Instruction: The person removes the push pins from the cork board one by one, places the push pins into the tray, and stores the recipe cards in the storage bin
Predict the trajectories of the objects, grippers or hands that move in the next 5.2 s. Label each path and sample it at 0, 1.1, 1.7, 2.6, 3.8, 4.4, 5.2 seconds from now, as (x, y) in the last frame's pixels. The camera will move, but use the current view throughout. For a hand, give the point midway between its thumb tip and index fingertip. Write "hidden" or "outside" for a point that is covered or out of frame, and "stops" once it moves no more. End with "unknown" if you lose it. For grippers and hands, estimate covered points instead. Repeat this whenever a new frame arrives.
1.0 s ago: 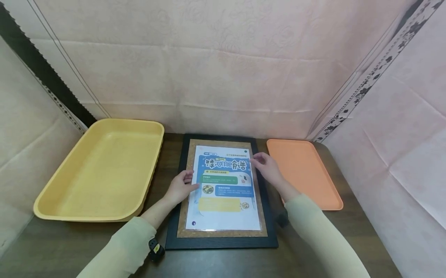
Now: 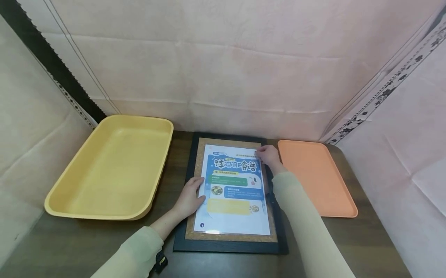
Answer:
green push pin: hidden (256, 153) (256, 153) (256, 152) (256, 151) (261, 149) (287, 148)

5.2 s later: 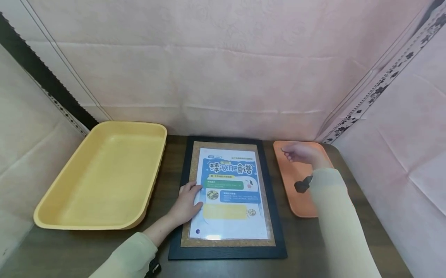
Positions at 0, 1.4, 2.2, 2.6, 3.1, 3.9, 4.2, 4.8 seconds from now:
green push pin: (282, 150) (298, 174) stops
right hand: (282, 152) (296, 176) (293, 160) (258, 143) (224, 148) (206, 150) stops

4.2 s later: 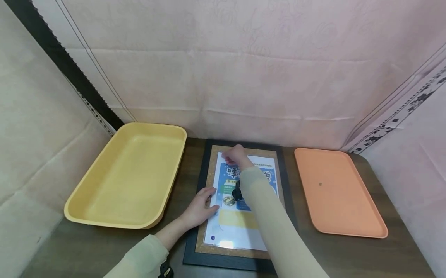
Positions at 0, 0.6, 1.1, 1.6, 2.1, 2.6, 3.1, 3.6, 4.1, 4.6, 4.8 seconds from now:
cream push pin: (223, 156) (221, 156) (221, 157) (229, 157) (238, 158) (249, 161) (275, 167) (320, 178) (333, 193) (327, 198) (326, 198)
left hand: (216, 196) (217, 197) (216, 198) (214, 198) (212, 187) stops

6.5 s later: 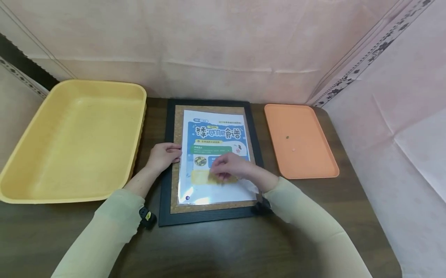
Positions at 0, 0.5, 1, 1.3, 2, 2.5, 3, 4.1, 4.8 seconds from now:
pink push pin: (184, 200) (184, 200) (187, 197) (186, 197) (186, 196) (185, 195) (186, 192) (233, 164) (285, 152)
right hand: (209, 173) (189, 193) (185, 199) (186, 199) (186, 197) (186, 198) (187, 199) (232, 169) (283, 154)

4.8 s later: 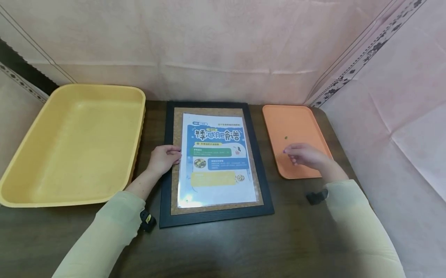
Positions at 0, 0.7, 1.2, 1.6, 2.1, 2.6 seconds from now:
pink push pin: (284, 152) (294, 159) (293, 159) (293, 160) hidden hidden
right hand: (282, 154) (293, 161) (295, 162) (294, 161) (289, 154) (277, 156)

